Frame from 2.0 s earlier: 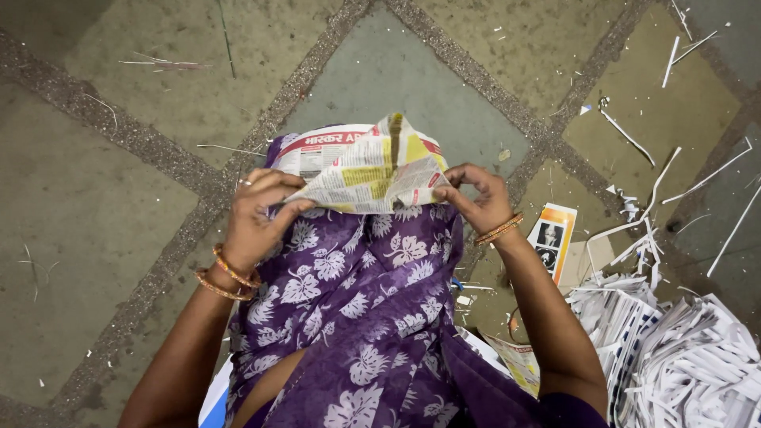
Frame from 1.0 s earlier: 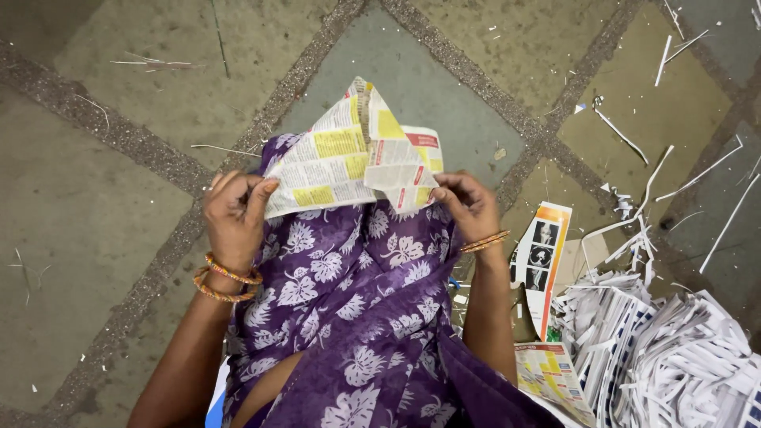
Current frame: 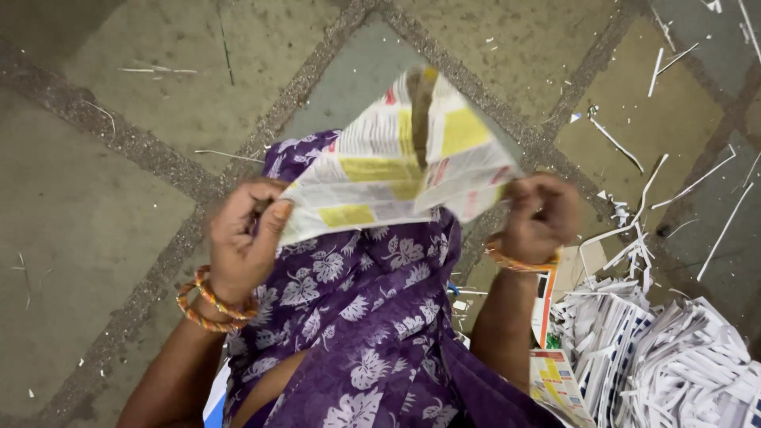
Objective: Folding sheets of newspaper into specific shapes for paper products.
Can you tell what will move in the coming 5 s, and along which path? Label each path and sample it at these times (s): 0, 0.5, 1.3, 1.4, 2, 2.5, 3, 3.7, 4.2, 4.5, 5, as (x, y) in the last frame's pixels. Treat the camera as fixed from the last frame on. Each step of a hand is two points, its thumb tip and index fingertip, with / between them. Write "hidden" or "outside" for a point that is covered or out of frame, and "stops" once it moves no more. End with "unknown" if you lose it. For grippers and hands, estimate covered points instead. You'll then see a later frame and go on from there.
newspaper sheet with red banner: (398, 164) (420, 249) (390, 204) (388, 204) (388, 186) (389, 191) (378, 195) (268, 123) (395, 155) (401, 159) (379, 124)
left hand: (286, 205)/(287, 203) (373, 367)/(385, 340) (362, 248)/(333, 190) (362, 247)/(332, 187) (369, 288)/(357, 239) (311, 209)/(310, 172) (318, 225)/(327, 194) (268, 195)/(270, 190) (330, 224)/(312, 200) (376, 267)/(348, 216) (284, 218)/(296, 171)
right hand: (524, 184)/(527, 184) (389, 148)/(394, 135) (442, 155)/(454, 136) (428, 183)/(434, 171) (431, 134)/(430, 125) (438, 142)/(436, 138) (464, 116)/(466, 108) (410, 200)/(416, 174) (367, 220)/(370, 184) (398, 186)/(386, 178) (413, 196)/(407, 169)

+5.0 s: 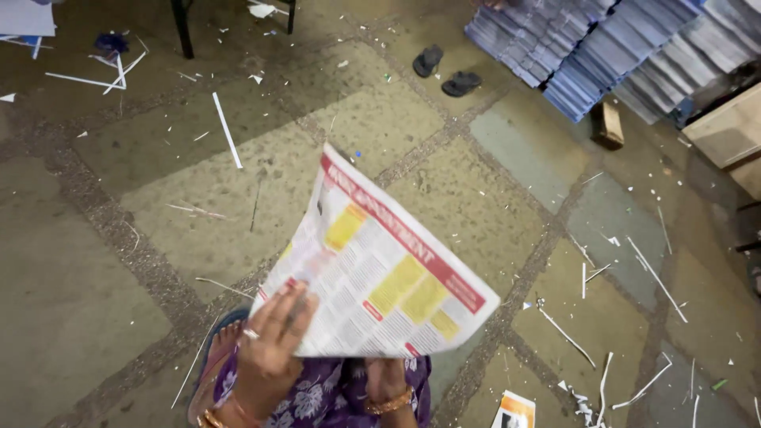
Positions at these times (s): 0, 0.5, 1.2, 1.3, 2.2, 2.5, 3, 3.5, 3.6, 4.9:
newspaper sheet with red banner: (369, 273) (357, 316) (359, 322) (356, 326) (365, 327) (369, 325) (367, 334) (372, 337) (369, 336) (355, 339)
left hand: (280, 331)/(305, 290) (344, 401)/(340, 347) (325, 292)/(295, 260) (337, 300)/(293, 252) (320, 306)/(302, 278) (315, 300)/(309, 286) (304, 308)/(316, 286) (314, 340)/(334, 321) (313, 344)/(334, 319) (345, 344)/(342, 302)
right hand: (388, 343)/(385, 320) (409, 339)/(415, 331) (400, 320)/(402, 306) (396, 315)/(402, 300) (418, 321)/(415, 310) (433, 325)/(437, 321) (415, 318)/(454, 303) (375, 319)/(374, 308) (375, 317)/(378, 304) (393, 353)/(387, 350)

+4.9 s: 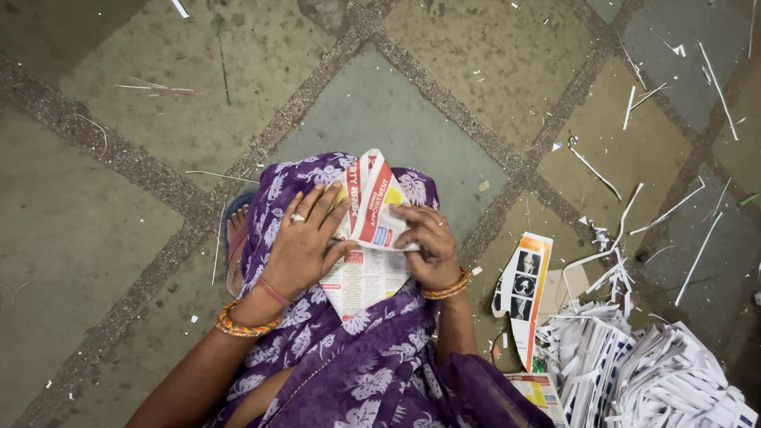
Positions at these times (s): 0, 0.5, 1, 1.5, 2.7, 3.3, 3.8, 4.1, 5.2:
newspaper sheet with red banner: (366, 238) (369, 241) (377, 239) (380, 238) (375, 244) (373, 245) (375, 247) (373, 245) (356, 280)
left hand: (356, 244)/(346, 199) (351, 233)/(344, 222) (371, 254)/(393, 215) (368, 248)/(391, 216) (370, 263)/(394, 236) (374, 270)/(400, 237) (376, 269)/(401, 237) (378, 270)/(399, 238) (309, 285)/(313, 272)
right hand: (410, 247)/(402, 246) (411, 246)/(409, 249) (420, 254)/(423, 221) (445, 223)/(445, 213) (400, 231)/(403, 190) (396, 171)/(403, 145) (393, 181)/(407, 151) (392, 199)/(397, 183) (415, 279)/(404, 236)

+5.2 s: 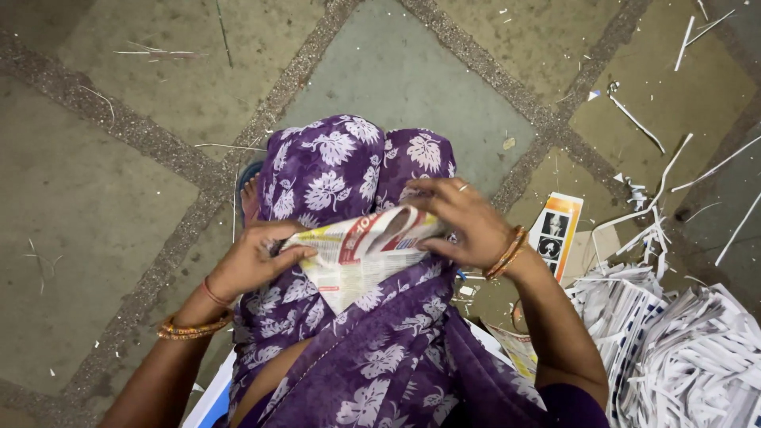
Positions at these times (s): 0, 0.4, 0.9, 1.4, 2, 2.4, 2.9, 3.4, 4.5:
newspaper sheet with red banner: (359, 250) (362, 233) (360, 238) (354, 240) (350, 227) (364, 202) (361, 181) (362, 181) (352, 124)
left hand: (312, 256)/(315, 242) (311, 222)/(313, 209) (300, 204)/(307, 189) (280, 211)/(290, 211) (287, 203)/(303, 178) (308, 190)/(306, 171) (322, 195)/(284, 124) (269, 145)/(299, 137) (378, 243)/(399, 215)
right hand: (420, 248)/(407, 203) (428, 210)/(429, 205) (428, 198)/(422, 190) (422, 227)/(406, 220) (416, 222)/(405, 207) (431, 175)/(432, 168) (410, 211)/(440, 131) (463, 160)/(447, 147) (506, 191)/(456, 157)

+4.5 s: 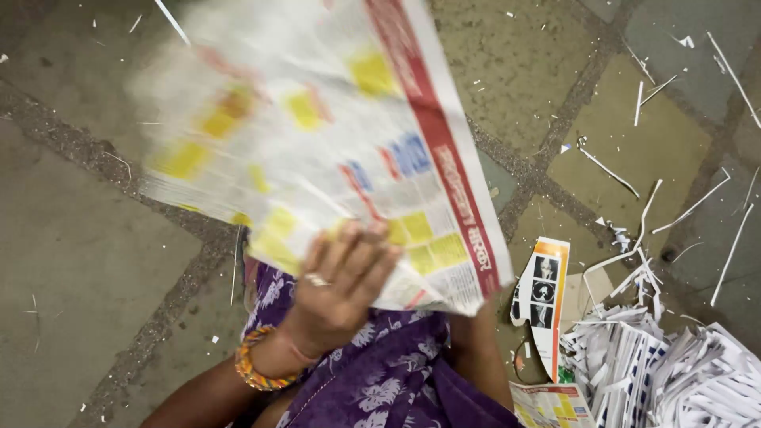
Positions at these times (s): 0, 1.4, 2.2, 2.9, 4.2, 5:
newspaper sheet with red banner: (345, 166) (391, 227) (370, 221) (381, 225) (369, 253) (373, 261)
left hand: (370, 272)/(388, 244) (353, 261)/(338, 216) (299, 207)/(304, 194) (310, 210)/(317, 200) (305, 219)/(311, 180) (319, 235)/(340, 198)
right hand: (486, 222)/(439, 193) (459, 239)/(463, 217) (370, 304)/(353, 297) (364, 274)/(336, 248) (330, 267)/(348, 191) (364, 218)/(382, 167)

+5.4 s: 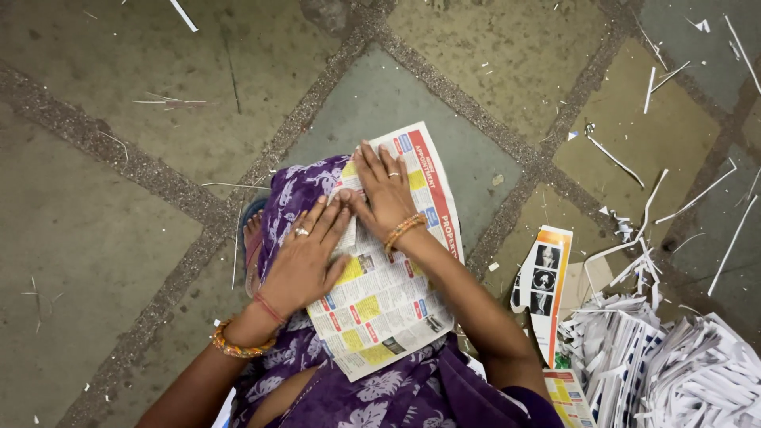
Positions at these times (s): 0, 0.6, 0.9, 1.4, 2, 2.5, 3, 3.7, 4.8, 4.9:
newspaper sheet with red banner: (380, 256) (378, 240) (380, 243) (360, 246) (362, 246) (373, 227) (360, 232) (353, 224) (360, 258) (361, 254)
left hand: (337, 256)/(344, 206) (329, 302)/(315, 242) (326, 301)/(314, 244) (343, 147)/(327, 145) (362, 144)/(361, 142) (361, 133)/(345, 132) (331, 133)/(319, 143) (298, 109)/(302, 127) (338, 133)/(323, 141) (347, 148)/(332, 150)
right hand: (344, 193)/(358, 151) (344, 173)/(354, 149) (328, 218)/(324, 181) (309, 228)/(312, 198) (356, 224)/(357, 205) (387, 147)/(386, 135) (363, 167)/(362, 152) (372, 158)/(367, 145) (383, 189)/(372, 191) (380, 186)/(371, 189)

